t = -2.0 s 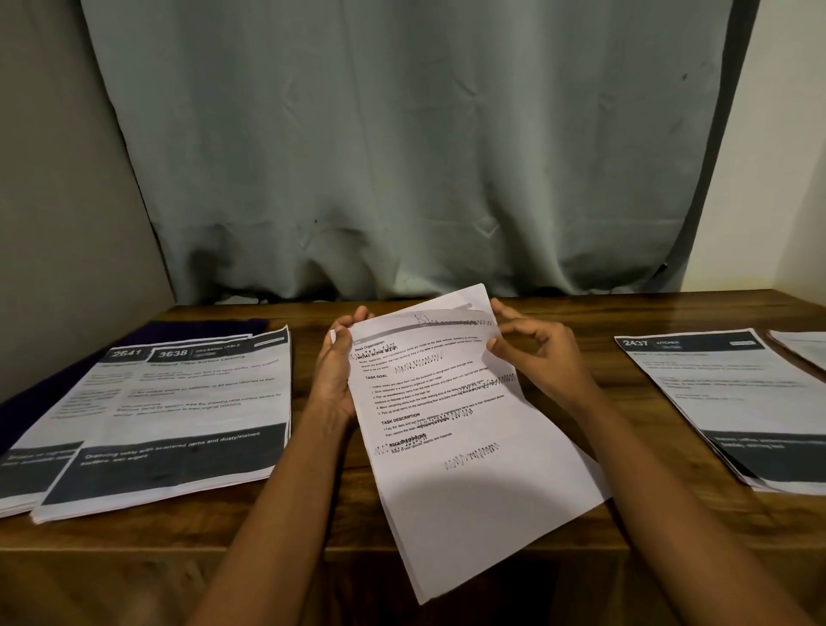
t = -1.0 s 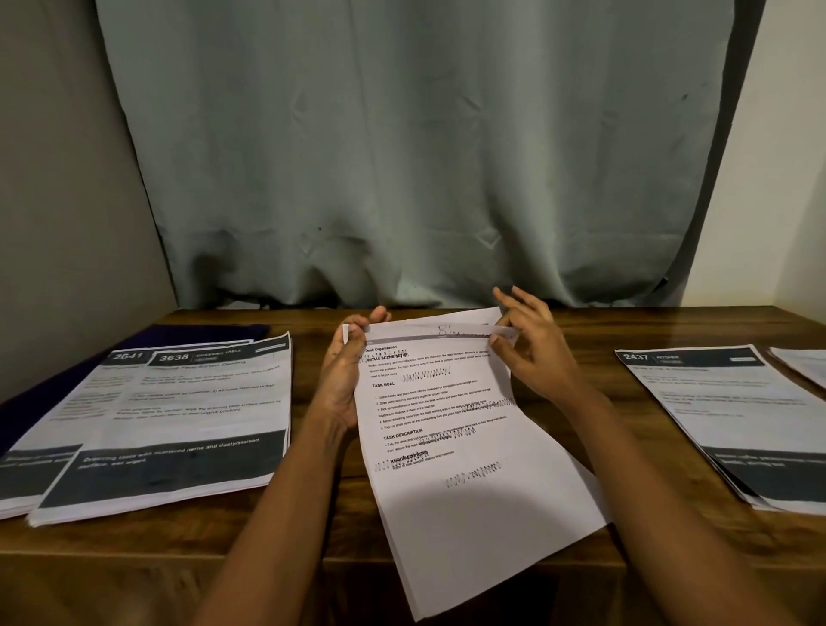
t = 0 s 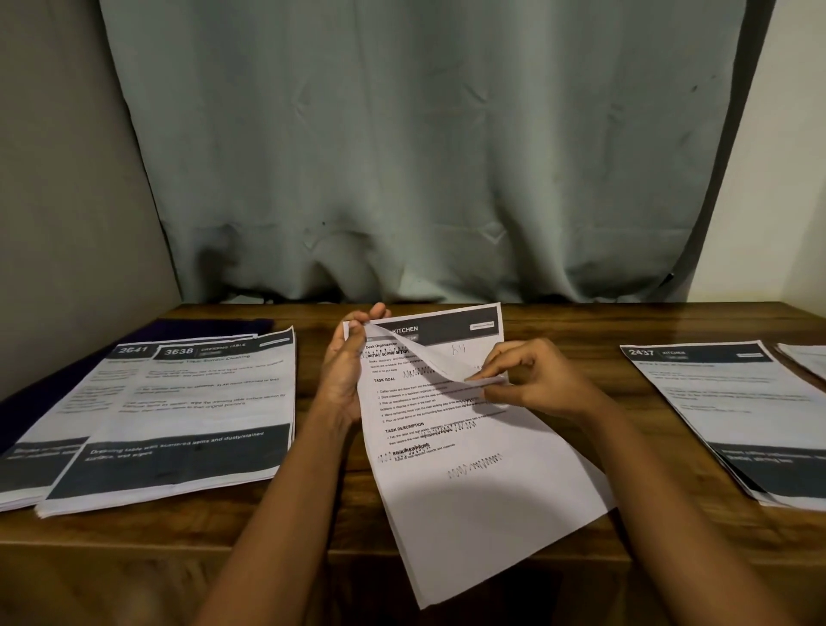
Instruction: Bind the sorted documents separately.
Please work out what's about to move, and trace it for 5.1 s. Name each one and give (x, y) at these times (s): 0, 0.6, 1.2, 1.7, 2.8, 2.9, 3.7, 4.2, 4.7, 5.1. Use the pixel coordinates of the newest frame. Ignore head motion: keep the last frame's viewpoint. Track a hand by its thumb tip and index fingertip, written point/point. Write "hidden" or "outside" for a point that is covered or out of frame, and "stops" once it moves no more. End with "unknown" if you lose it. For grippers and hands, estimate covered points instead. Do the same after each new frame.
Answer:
white text document with scribbles: (465, 449) (464, 450) (462, 447) (459, 443) (443, 320) (445, 319) (459, 348) (433, 304) (419, 308) (417, 298)
left hand: (368, 320)/(371, 319) (371, 318)/(374, 319) (366, 318)/(369, 318) (364, 320)/(368, 320) (368, 173)/(383, 173) (371, 173)/(385, 170) (366, 175)/(367, 183) (332, 150)/(339, 154) (365, 253)/(368, 247) (369, 278)/(370, 271)
right hand: (477, 394)/(467, 381) (490, 348)/(488, 347) (494, 351)/(485, 333) (503, 327)/(500, 305) (529, 209)/(518, 204) (529, 203)/(517, 201) (476, 169)/(468, 178) (488, 221)/(475, 223) (486, 258)/(477, 253) (485, 273)/(475, 270)

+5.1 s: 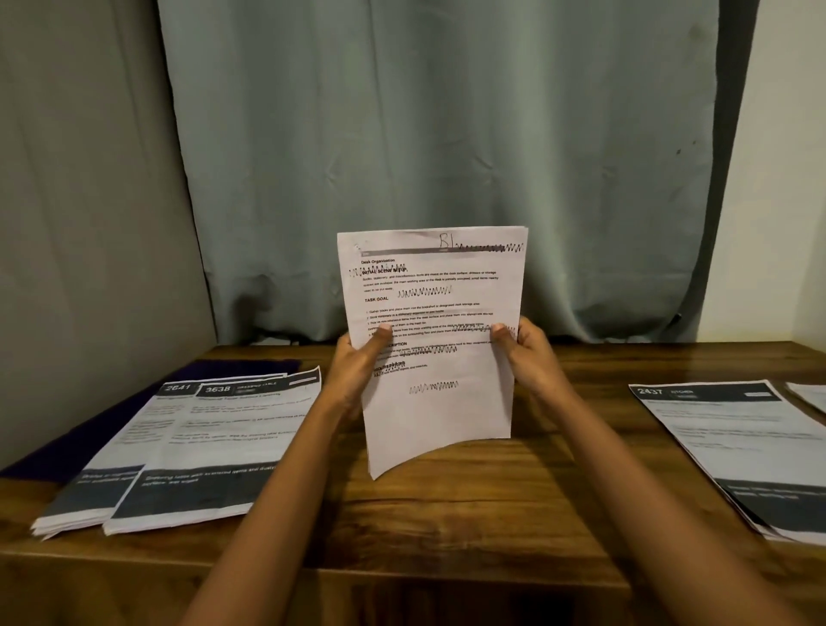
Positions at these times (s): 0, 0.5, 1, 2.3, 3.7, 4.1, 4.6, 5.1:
white text document with scribbles: (434, 342) (453, 420) (466, 464) (469, 507) (464, 510) stops
small blue and silver stapler: hidden hidden hidden (411, 391) (398, 381) (390, 383) stops
left hand: (392, 325)/(393, 319) (385, 328)/(401, 322) (366, 363)/(384, 353) (381, 404)/(393, 398) (365, 405)/(367, 397) (370, 402)/(370, 396) (371, 407)/(365, 396) (393, 420)/(376, 403)
right hand: (494, 320)/(485, 317) (500, 364)/(487, 366) (506, 416)/(497, 425) (411, 400)/(416, 388) (399, 391)/(392, 374) (390, 394)/(385, 380) stops

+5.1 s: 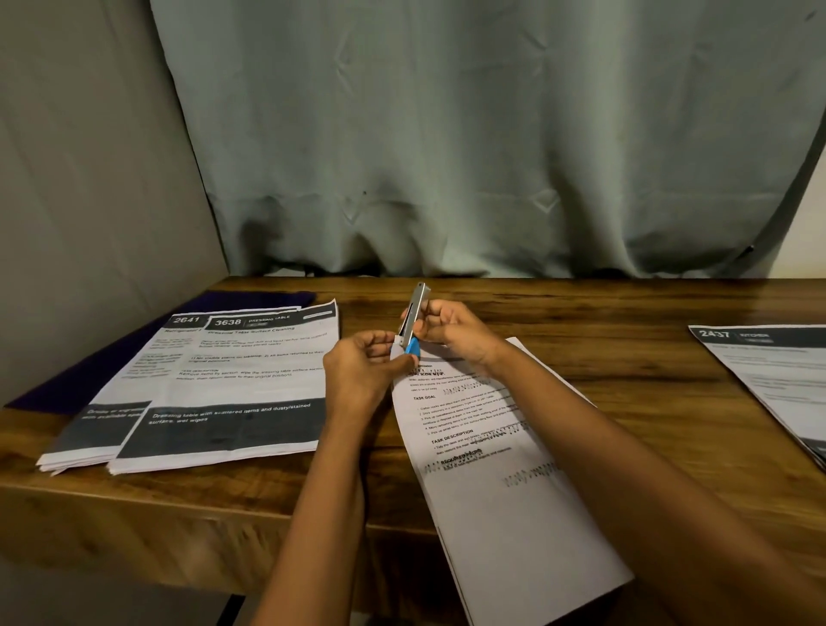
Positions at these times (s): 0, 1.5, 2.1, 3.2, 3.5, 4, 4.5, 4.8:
white text document with scribbles: (492, 458) (489, 437) (455, 328) (333, 339) (326, 374) (310, 372) stops
small blue and silver stapler: (414, 319) (527, 322) hidden (536, 332) stops
left hand: (418, 360)/(398, 341) (380, 340)/(381, 333) (337, 229)/(336, 226) (241, 344)/(234, 323) (241, 373)/(231, 347) (417, 334)/(408, 314) (673, 380)/(655, 354) (782, 405)/(742, 367)
right hand: (411, 330)/(403, 317) (528, 305)/(535, 318) (524, 306)/(507, 303) (405, 354)/(402, 357) (403, 376)/(395, 370) (490, 347)/(485, 330) (726, 389)/(720, 379) outside

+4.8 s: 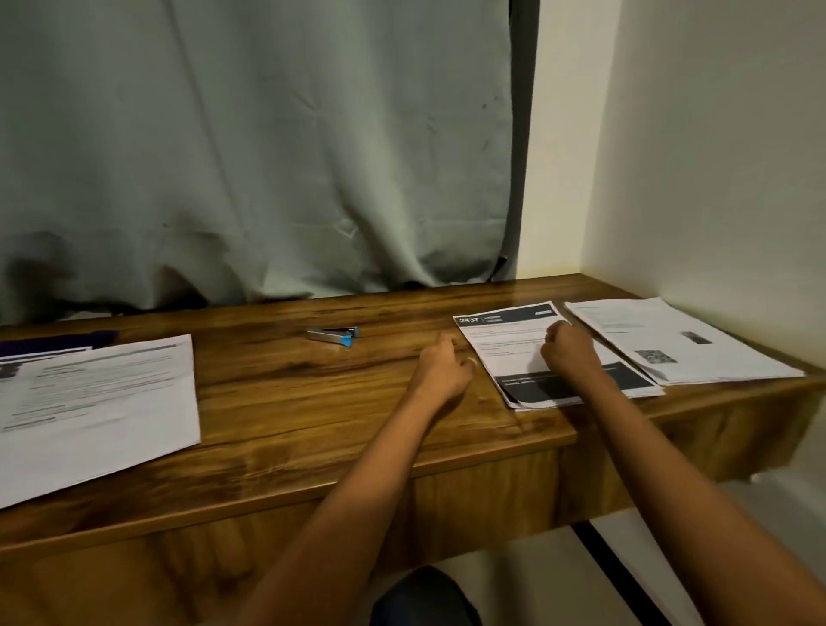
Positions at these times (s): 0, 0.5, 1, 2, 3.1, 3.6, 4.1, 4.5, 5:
2437 document with dark bands: (536, 354) (540, 354) (498, 359) (360, 246) (299, 267) (299, 270) (305, 352) (310, 390) (325, 418)
left hand: (471, 356)/(456, 336) (507, 365)/(488, 349) (457, 360)/(445, 353) (297, 243)/(299, 242) (253, 233)/(248, 233) (252, 262)/(251, 254) (235, 278)/(256, 276) (226, 302)/(240, 300) (248, 326)/(259, 323)
right hand: (548, 343)/(548, 341) (586, 351)/(600, 341) (543, 348)/(553, 342) (420, 272)/(417, 260) (368, 274)/(371, 265) (373, 282)/(370, 283) (372, 338)/(360, 338) (373, 371)/(365, 378) (361, 331)/(365, 326)

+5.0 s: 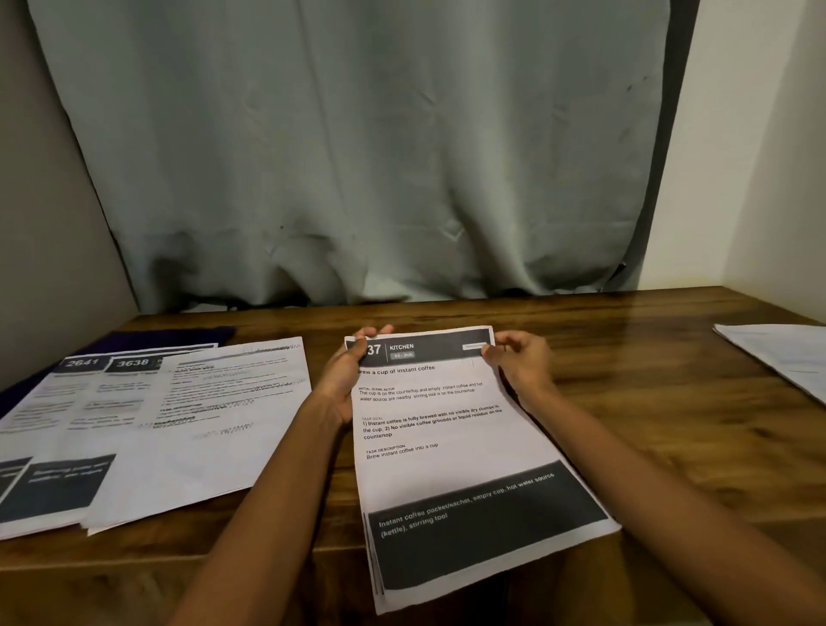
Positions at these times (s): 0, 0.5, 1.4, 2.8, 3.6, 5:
2437 document with dark bands: (456, 452) (451, 449) (449, 448) (440, 436) (437, 436) (429, 422)
left hand: (367, 337)/(378, 334) (358, 339)/(371, 334) (358, 334)/(368, 333) (350, 333)/(361, 330) (348, 328)/(357, 325) (339, 328)/(348, 322)
right hand: (481, 349)/(486, 344) (477, 352)/(484, 346) (486, 358)/(485, 353) (478, 330)/(474, 336) (477, 344)/(480, 349) (465, 334)/(468, 321)

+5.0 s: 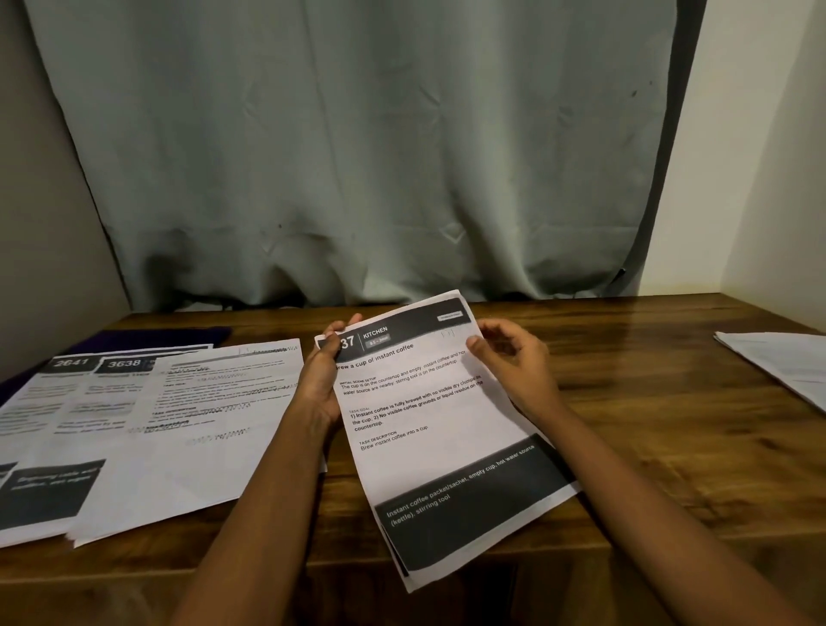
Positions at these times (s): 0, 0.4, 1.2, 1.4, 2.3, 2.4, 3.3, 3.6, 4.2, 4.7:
2437 document with dark bands: (430, 428) (434, 406) (416, 315) (422, 320) (428, 391) (434, 404) (441, 465) (436, 466) (424, 472) (421, 471)
small blue and silver stapler: hidden hidden hidden hidden hidden hidden (430, 345) (426, 339) (390, 326) (379, 329)
left hand: (339, 331)/(348, 325) (339, 285)/(350, 286) (345, 171)/(357, 177) (355, 165)/(366, 173) (311, 242)/(329, 253) (317, 262)/(330, 271) (343, 350)/(351, 357) (343, 350)/(351, 357) (346, 353)/(358, 352) (332, 357)/(336, 350)
right hand: (469, 339)/(471, 326) (485, 320)/(470, 313) (496, 216)/(521, 177) (429, 195)/(424, 144) (479, 227)/(468, 240) (473, 240)/(467, 256) (423, 343)/(441, 348) (418, 336)/(431, 338) (401, 321)/(394, 316) (383, 319)/(376, 318)

